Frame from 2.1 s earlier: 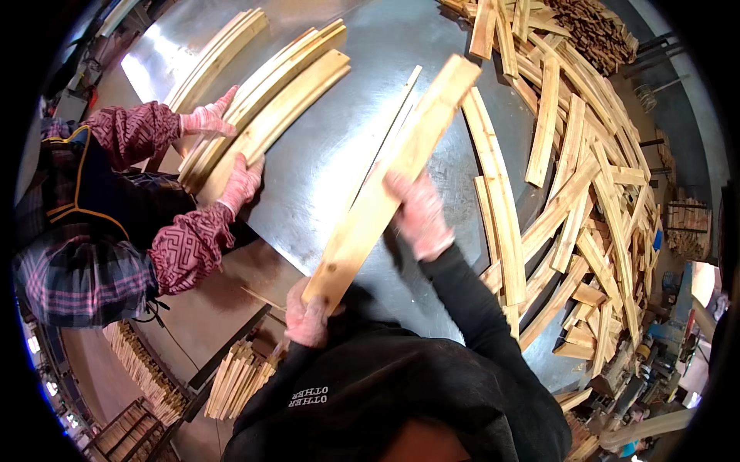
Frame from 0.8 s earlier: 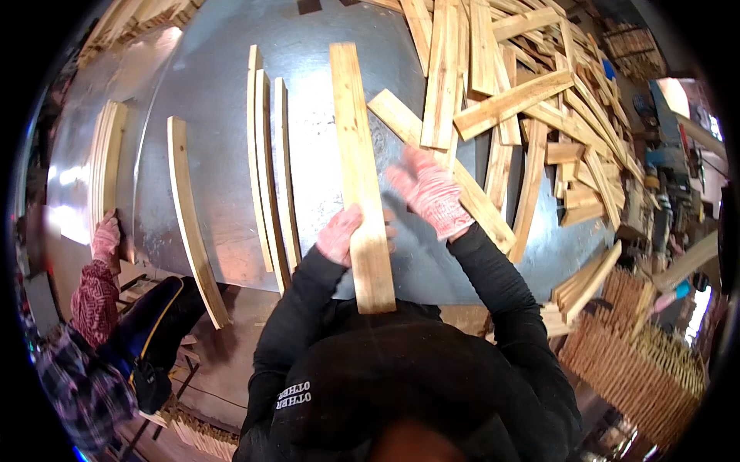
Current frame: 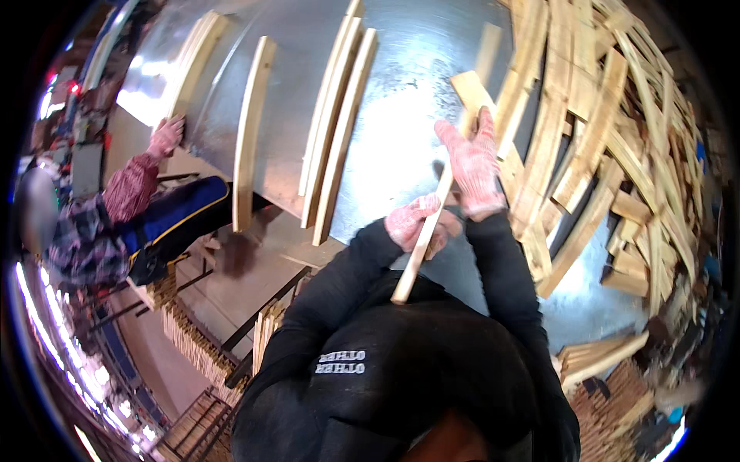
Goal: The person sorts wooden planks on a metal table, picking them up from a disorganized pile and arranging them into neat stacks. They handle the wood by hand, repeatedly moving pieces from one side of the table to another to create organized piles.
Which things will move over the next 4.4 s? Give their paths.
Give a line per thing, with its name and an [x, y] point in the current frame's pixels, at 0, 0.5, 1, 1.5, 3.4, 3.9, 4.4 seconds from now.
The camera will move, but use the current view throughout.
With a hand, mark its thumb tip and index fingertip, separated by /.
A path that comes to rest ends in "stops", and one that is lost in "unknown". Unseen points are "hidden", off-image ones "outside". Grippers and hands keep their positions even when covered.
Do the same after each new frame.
pale wooden plank: [444, 185] [277, 71] [250, 72] [250, 72] hidden hidden hidden
knotty wooden plank: [523, 69] [527, 60] [494, 123] [463, 115] hidden hidden hidden
stack of wooden planks: hidden hidden hidden hidden [424, 100] [419, 112] [423, 122]
reddish wooden plank: hidden hidden hidden hidden [623, 117] [495, 94] [603, 160]
knotty wooden plank: hidden hidden hidden hidden [657, 203] [657, 203] [562, 236]
left hand: [428, 198]/[455, 202] [278, 160]/[274, 143] [287, 116]/[341, 131] [424, 191]/[406, 148] [417, 201]/[379, 161] [416, 193]/[374, 161] [420, 205]/[379, 160]
right hand: [446, 131]/[463, 114] [479, 115]/[523, 97] [466, 192]/[470, 173] [514, 205]/[554, 187] [615, 110]/[630, 93] [510, 52]/[519, 39] [545, 236]/[564, 192]

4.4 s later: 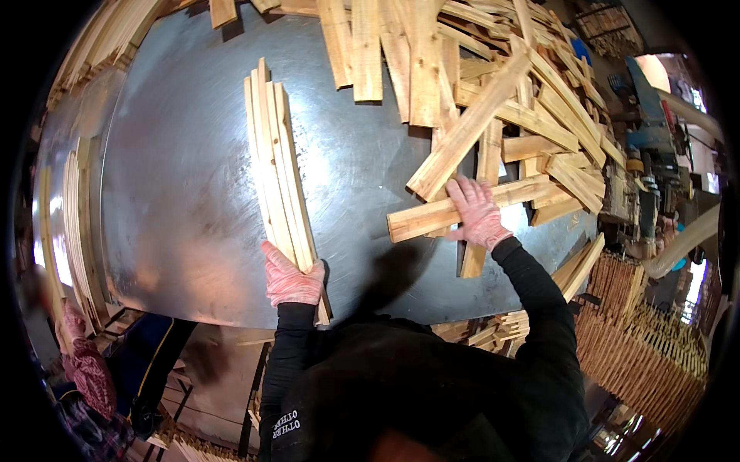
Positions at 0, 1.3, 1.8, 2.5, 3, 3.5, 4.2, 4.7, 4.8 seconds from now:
stack of wooden planks: [280, 185] [255, 179] [257, 174] [235, 187] [238, 194] [236, 195] [229, 218] stops
knotty wooden plank: [468, 208] [272, 173] [270, 169] [248, 181] hidden hidden hidden hidden hidden
bunch of wooden planks: [353, 40] [343, 33] [336, 37] [317, 184] [276, 185] [257, 195] hidden hidden hidden
golden wooden plank: hidden hidden hidden hidden [357, 72] [331, 65] [352, 176] [369, 208] [381, 217]
pale wooden plank: hidden hidden hidden hidden [440, 128] [440, 128] [454, 113] [430, 165] [415, 149]
left hand: [315, 262]/[258, 243] [286, 270]/[239, 251] [283, 270]/[236, 251] [258, 259]/[212, 243] [269, 264]/[214, 248] [269, 268]/[213, 253] [362, 232]/[361, 222] [372, 285]/[378, 275] [382, 292]/[386, 278]
right hand: [445, 225]/[444, 177] [343, 81]/[374, 48] [336, 72]/[367, 45] [308, 278]/[309, 256] [279, 271]/[284, 253] [307, 165]/[335, 124] [414, 163]/[452, 140] [403, 230]/[432, 198] [380, 231]/[414, 197]

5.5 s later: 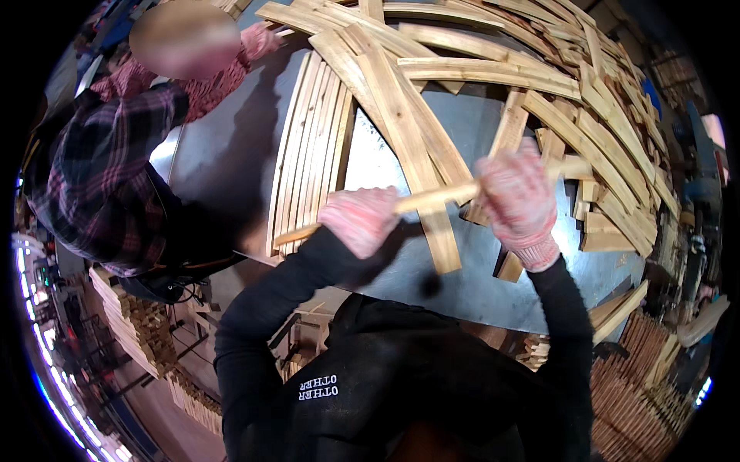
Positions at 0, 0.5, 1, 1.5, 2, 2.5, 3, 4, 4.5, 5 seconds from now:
golden wooden plank: [428, 199] [252, 157] [247, 188] [247, 188] [247, 188] [247, 188] [247, 188] [253, 166] [241, 171] [234, 166]
pair of wooden planks: hidden [432, 136] [439, 105] [354, 159] [351, 148] [352, 173] hidden hidden hidden hidden
bunch of wooden planks: hidden hidden [408, 123] [448, 121] [518, 209] [382, 166] [360, 125] hidden hidden hidden
pale wooden plank: hidden hidden hidden hidden hidden hidden [312, 176] [308, 110] [250, 151] [244, 150]
knotty wooden plank: hidden hidden hidden hidden hidden hidden hidden [407, 68] [407, 68] [360, 70]
left hand: [385, 215]/[385, 190] [260, 209]/[238, 199] [346, 218]/[296, 186] [386, 247]/[376, 209] [357, 209]/[336, 172] [368, 212]/[346, 181] [334, 264]/[304, 215] [248, 227]/[242, 218] [246, 227]/[234, 208] [245, 232]/[221, 218]
right hand: [484, 197]/[486, 168] [438, 215]/[448, 178] [447, 161]/[480, 129] [443, 184]/[483, 144] [497, 302]/[525, 257] [370, 214]/[390, 190] [349, 185]/[362, 174] [384, 118]/[369, 108] [246, 150]/[249, 150] [343, 65]/[346, 49]

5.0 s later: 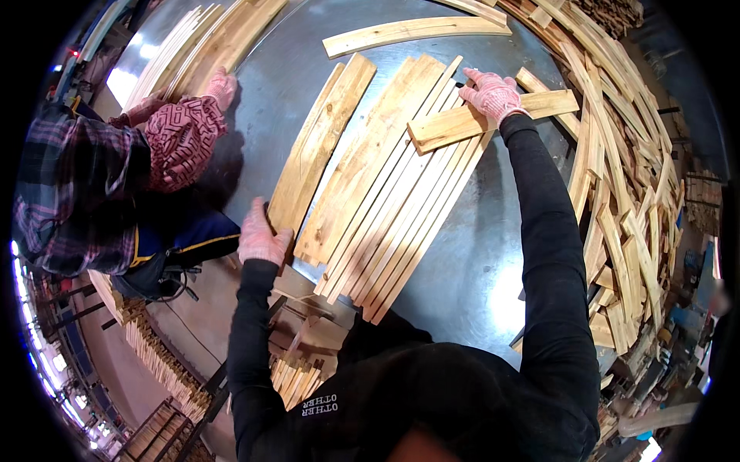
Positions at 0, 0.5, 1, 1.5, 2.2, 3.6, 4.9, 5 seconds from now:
stack of wooden planks: [393, 191] [393, 191] [393, 191] [393, 191] [393, 191] [398, 212] [353, 181] [353, 181]
golden wooden plank: [301, 156] [288, 178] [294, 176] [275, 212] [275, 180] [256, 179] hidden hidden
pale wooden plank: [324, 144] [308, 168] [314, 164] [285, 196] [290, 174] hidden hidden hidden
knotty wooden plank: [491, 118] [511, 151] [518, 108] [518, 108] [518, 108] hidden hidden hidden
reddish wooden plank: hidden [395, 235] [475, 115] [426, 171] [306, 175] [284, 167] hidden hidden
left hand: [284, 233]/[256, 206] [306, 317]/[311, 316] [303, 218]/[268, 191] [285, 200]/[292, 199] [293, 197]/[284, 188] [391, 139]/[380, 118] [292, 254]/[273, 238] [279, 282]/[256, 275]
right hand: [463, 92]/[468, 73] [457, 133]/[461, 95] [603, 177]/[593, 152] [498, 268]/[507, 229] [387, 182]/[420, 152] [422, 167]/[431, 145] [396, 123]/[415, 91] [395, 91]/[407, 61]

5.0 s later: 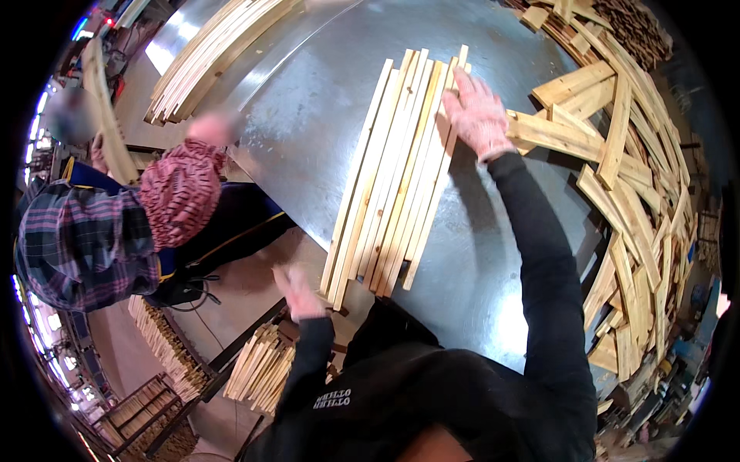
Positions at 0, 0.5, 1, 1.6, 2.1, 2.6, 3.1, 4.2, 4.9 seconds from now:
golden wooden plank: [407, 173] [402, 184] [333, 209] [308, 122] [311, 131] [311, 131] hidden hidden hidden
long wooden plank: hidden hidden hidden hidden hidden [557, 127] [521, 228] [564, 257] [466, 214]
pale wooden plank: hidden hidden hidden hidden hidden hidden hidden [569, 242] [453, 199]
pale wooden plank: hidden hidden hidden hidden hidden hidden hidden [602, 289] [592, 256]
left hand: [309, 268]/[285, 258] [378, 292]/[384, 290] [321, 229]/[330, 211] [303, 144]/[288, 143] [331, 302]/[325, 294] [368, 280]/[367, 267] [494, 274]/[507, 277] [548, 288]/[547, 284] [425, 290]/[418, 266]
right hand: [445, 94]/[458, 68] [428, 65]/[425, 41] [519, 186]/[529, 158] [430, 223]/[433, 209] [444, 54]/[446, 42] [506, 129]/[516, 130] [558, 270]/[578, 261] [540, 325]/[573, 331] [540, 309]/[568, 296]

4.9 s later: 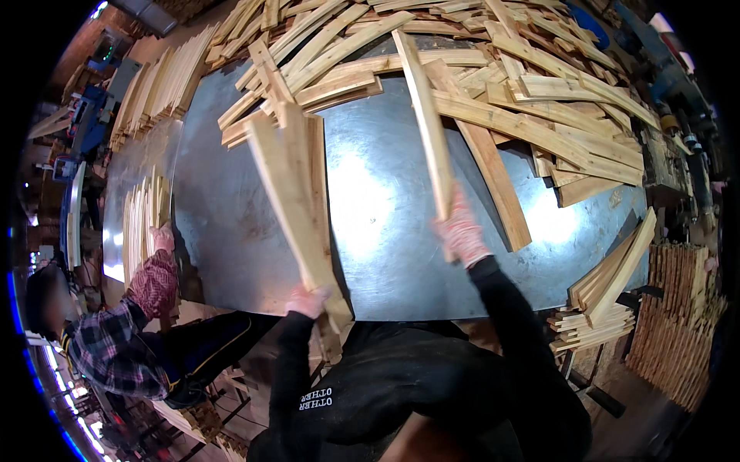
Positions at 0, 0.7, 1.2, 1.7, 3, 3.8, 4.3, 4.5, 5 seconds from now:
stack of wooden planks: hidden [349, 206] [331, 231] [331, 231] [331, 231] [331, 231] [331, 231] [331, 231] [345, 252]
knotty wooden plank: [509, 125] [509, 125] [444, 172] [408, 224] [387, 194] [373, 206] [382, 203] [369, 215] hidden
pale wooden plank: hidden hidden [484, 109] [422, 100] [345, 171] hidden hidden hidden hidden
pale wooden plank: hidden hidden hidden hidden [404, 130] [380, 168] [393, 192] hidden hidden
reddish wooden plank: hidden hidden hidden hidden [431, 97] [434, 158] [403, 185] [381, 210] hidden
brown wooden plank: [483, 156] [483, 156] [483, 156] [483, 156] [483, 156] [483, 156] [440, 175] [389, 220] [363, 237]
left hand: [330, 286]/[317, 275] [365, 257]/[323, 234] [408, 259]/[381, 234] [437, 241]/[422, 236] [393, 226]/[372, 221] [395, 237]/[357, 230] [413, 242]/[364, 227] [385, 255]/[353, 248] [324, 280]/[317, 276]
right hand: [435, 219]/[454, 183] [467, 197]/[472, 168] [506, 201]/[503, 180] [421, 111]/[390, 103] [410, 172]/[416, 133] [426, 162]/[435, 154] [430, 208]/[450, 172] [383, 251]/[405, 217] [382, 218]/[405, 191]

